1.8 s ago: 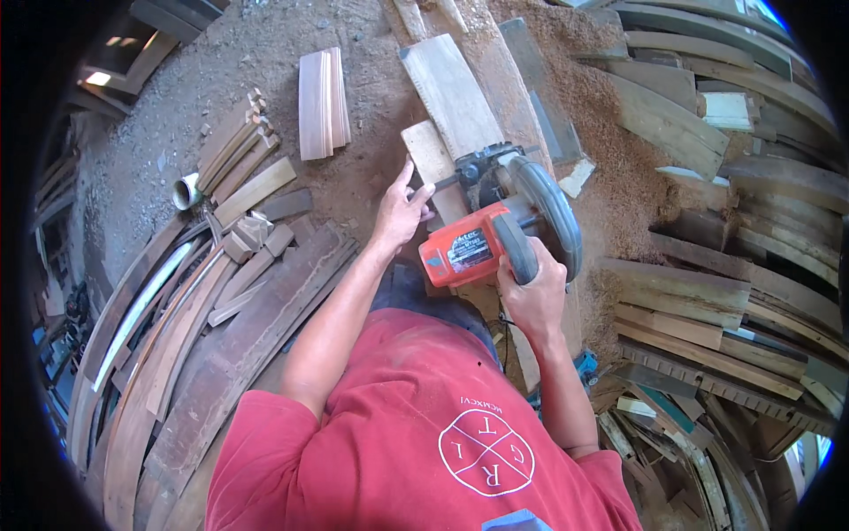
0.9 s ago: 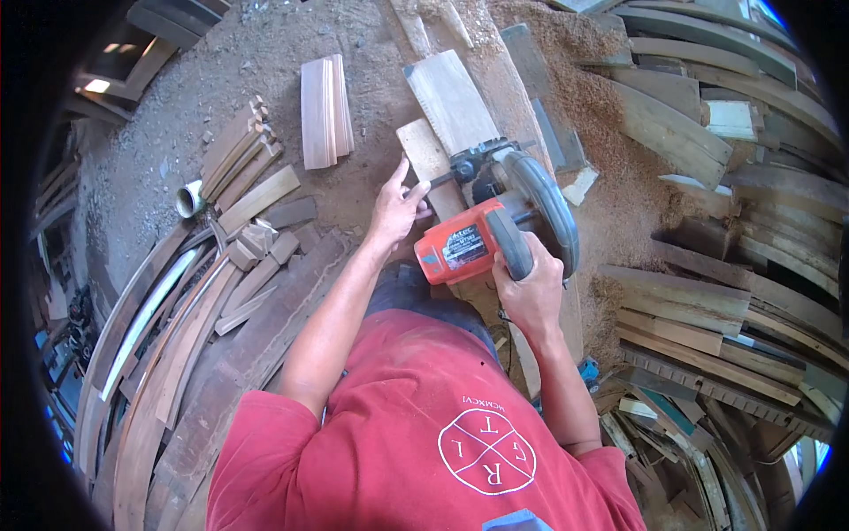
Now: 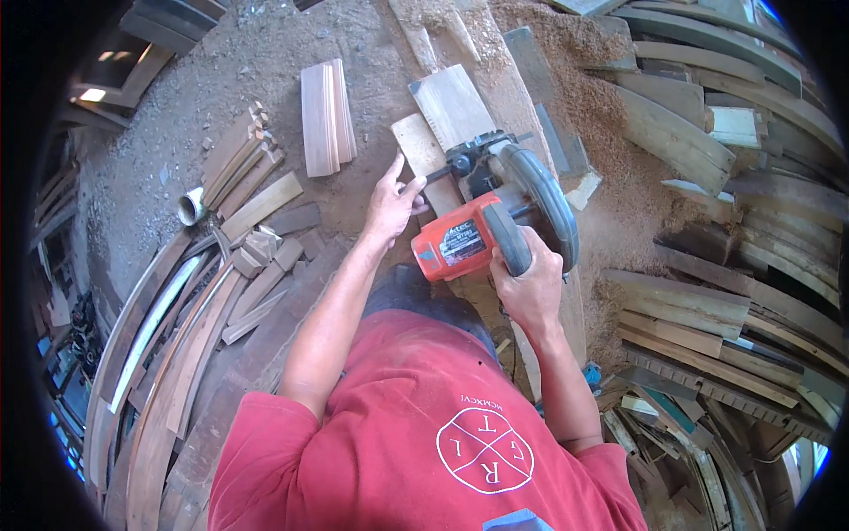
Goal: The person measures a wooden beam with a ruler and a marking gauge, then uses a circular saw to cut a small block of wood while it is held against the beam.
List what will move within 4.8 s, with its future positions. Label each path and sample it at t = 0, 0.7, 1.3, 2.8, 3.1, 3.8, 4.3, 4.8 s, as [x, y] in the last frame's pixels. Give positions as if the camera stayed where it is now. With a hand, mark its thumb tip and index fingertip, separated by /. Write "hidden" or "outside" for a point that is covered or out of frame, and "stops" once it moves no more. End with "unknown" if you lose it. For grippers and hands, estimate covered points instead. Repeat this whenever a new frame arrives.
red circular saw with wooden guide: [487, 215] [481, 201] [477, 194] [462, 157] [460, 153] [446, 137] [441, 128] [431, 113]
left hand: [423, 179]/[400, 157] [418, 169]/[392, 150] [402, 167]/[406, 174] [388, 137]/[394, 144] [385, 134]/[390, 141] [377, 122]/[383, 129] [370, 113]/[379, 119] [362, 101]/[370, 108]
right hand: [497, 253]/[503, 232] [490, 239]/[497, 216] [485, 230]/[493, 207] [469, 187]/[477, 171] [466, 185]/[474, 163] [445, 158]/[461, 147] [433, 143]/[453, 135] [419, 120]/[438, 107]

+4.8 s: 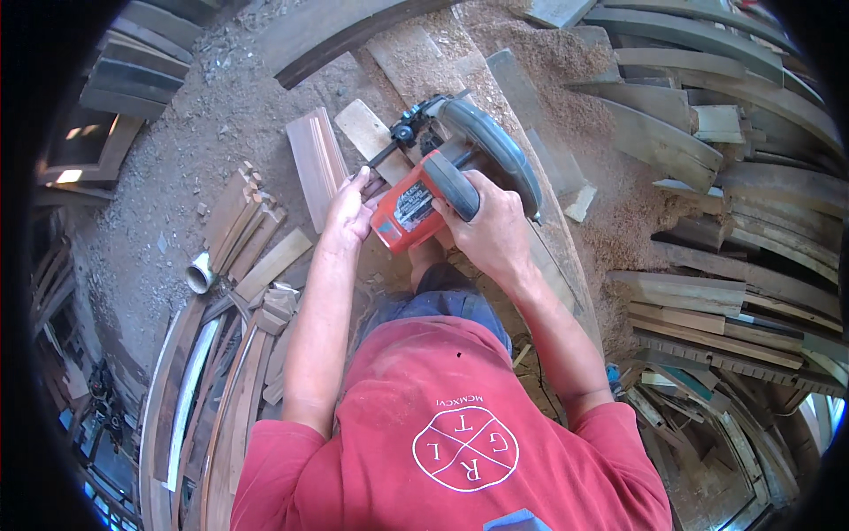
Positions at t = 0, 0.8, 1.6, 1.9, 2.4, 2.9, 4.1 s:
red circular saw with wooden guide: [438, 177] [413, 156] [513, 432] [452, 462] [420, 431] hidden [430, 390]
thin pale wood strip: hidden hidden [542, 227] [542, 227] [533, 200] [535, 207] hidden
left hand: [364, 166]/[371, 168] [340, 154]/[350, 155] [502, 242]/[522, 210] [499, 233]/[521, 190] [519, 176]/[520, 166] [523, 172]/[525, 171] [507, 247]/[562, 248]
right hand: [438, 202]/[451, 184] [417, 192]/[433, 168] [507, 453]/[518, 451] [454, 479]/[447, 480] [416, 445]/[407, 446] [411, 425]/[402, 426] [423, 390]/[417, 390]

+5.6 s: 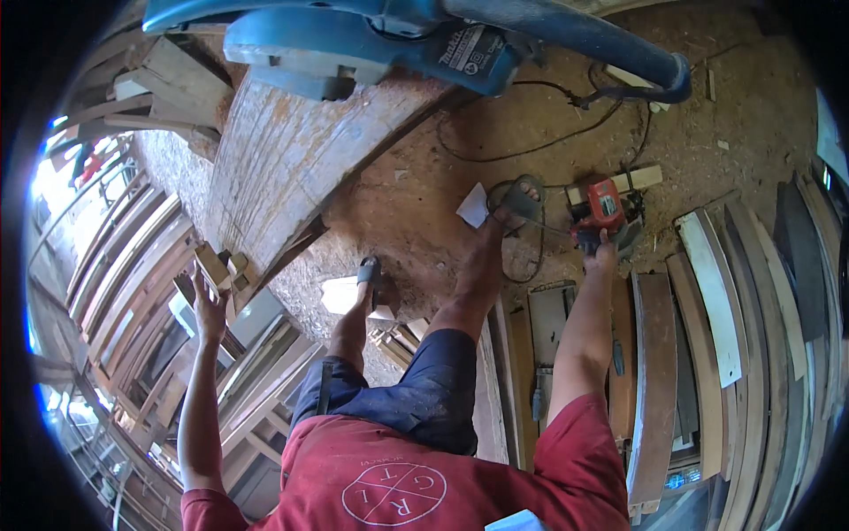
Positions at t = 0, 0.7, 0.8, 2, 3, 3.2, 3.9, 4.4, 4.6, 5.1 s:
bunch of square wood pieces: hidden hidden hidden [465, 422] [465, 422] [465, 422] [465, 422] [470, 407] [467, 405] [419, 382]
left hand: [226, 292]/[198, 263] [217, 246]/[191, 224] [220, 240]/[196, 216] [334, 311]/[336, 288] [387, 319]/[406, 319] [387, 318]/[404, 316] [391, 308]/[407, 307] stops
right hand: [606, 227]/[604, 225] [464, 297]/[473, 291] [457, 301]/[468, 295] [428, 355]/[430, 347] [492, 321]/[493, 317] [499, 326]/[500, 322] [480, 351]/[473, 336] [483, 371]/[464, 360] [476, 370]/[462, 365] [399, 359]/[408, 345]

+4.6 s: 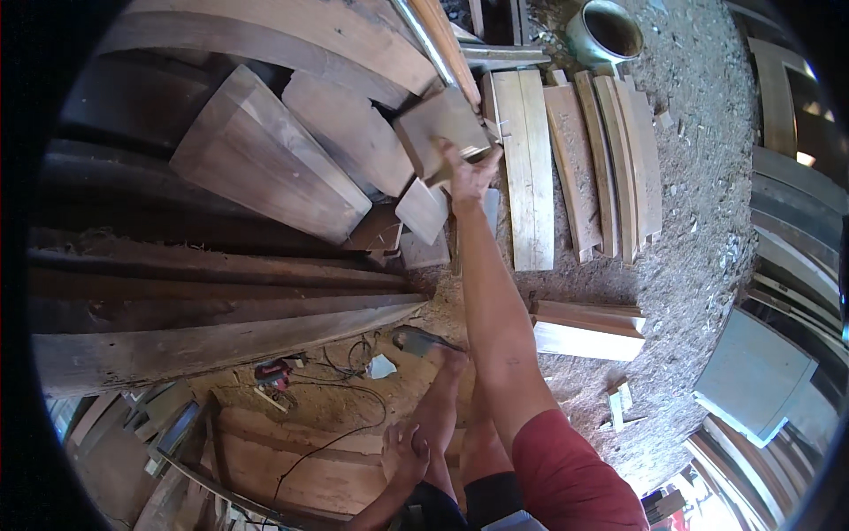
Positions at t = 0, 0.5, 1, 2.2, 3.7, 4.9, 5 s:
bunch of square wood pieces: [442, 133] [522, 283] [457, 155] [420, 148] stops
wooden marking gauge: hidden hidden hidden hidden [391, 259] [425, 207] [443, 229]
left hand: [426, 444]/[416, 426] [432, 445]/[420, 428] [438, 448]/[427, 433] [432, 454]/[420, 438] [426, 460]/[414, 445] [433, 455]/[421, 440] [435, 452]/[421, 438]
right hand: [440, 149]/[485, 142] [563, 289]/[548, 267] [502, 160]/[501, 146] [393, 256]/[398, 257] [404, 265]/[396, 241] [451, 242]/[448, 190] [457, 271]/[478, 222]

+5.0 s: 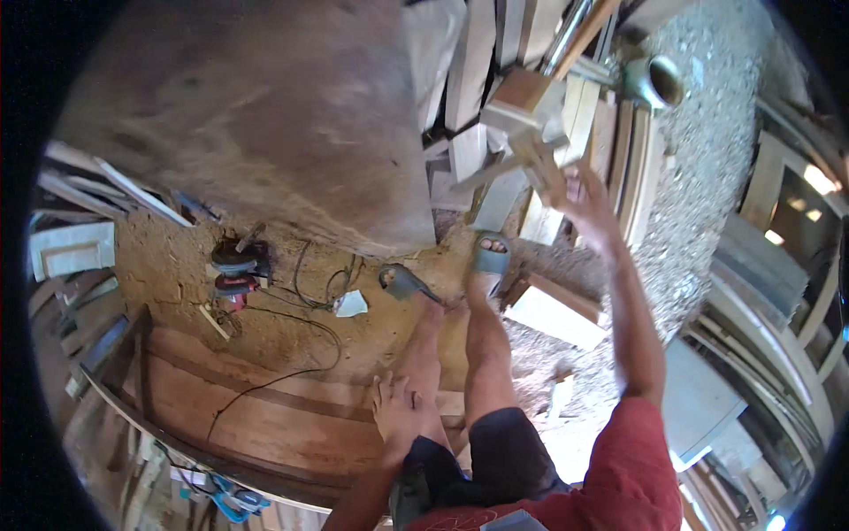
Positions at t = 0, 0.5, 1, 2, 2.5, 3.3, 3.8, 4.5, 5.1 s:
wooden marking gauge: [535, 165] [272, 517] outside outside outside outside outside outside [325, 509]
metal square ruler with black handle: hidden hidden outside [237, 473] [218, 441] outside outside outside outside
left hand: [417, 397]/[405, 379] [307, 488]/[290, 475] outside outside outside outside outside outside [317, 511]/[325, 515]
right hand: [538, 200]/[552, 173] outside/[311, 487] outside [222, 451]/[213, 445] [214, 423]/[207, 414] outside outside outside outside/[210, 526]

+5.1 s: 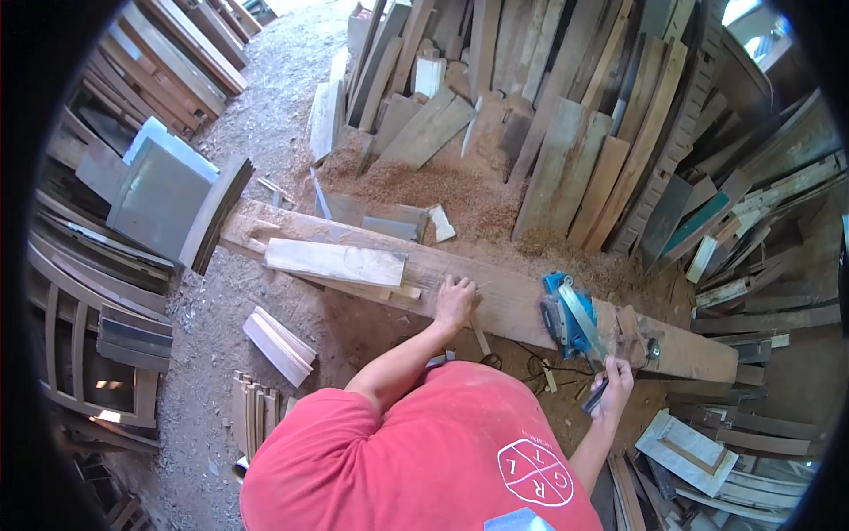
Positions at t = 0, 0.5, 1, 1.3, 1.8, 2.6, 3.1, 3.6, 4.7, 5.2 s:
wooden marking gauge: [467, 303] [466, 309] [492, 285] [487, 282] [475, 305] [492, 278] [484, 296] [466, 299] [468, 284] [481, 286]
left hand: [480, 297]/[474, 288] [480, 308]/[478, 293] [492, 293]/[484, 279] [493, 289]/[484, 270] [493, 297]/[484, 281] [498, 289]/[485, 269] [491, 301]/[480, 289] [479, 297]/[467, 287] [475, 291]/[461, 282] [478, 276]/[477, 278]
right hand: [612, 356]/[610, 365] [613, 359]/[611, 368] [601, 346]/[599, 349] [610, 355]/[606, 358] [616, 341]/[612, 344] [614, 350]/[614, 357] stops

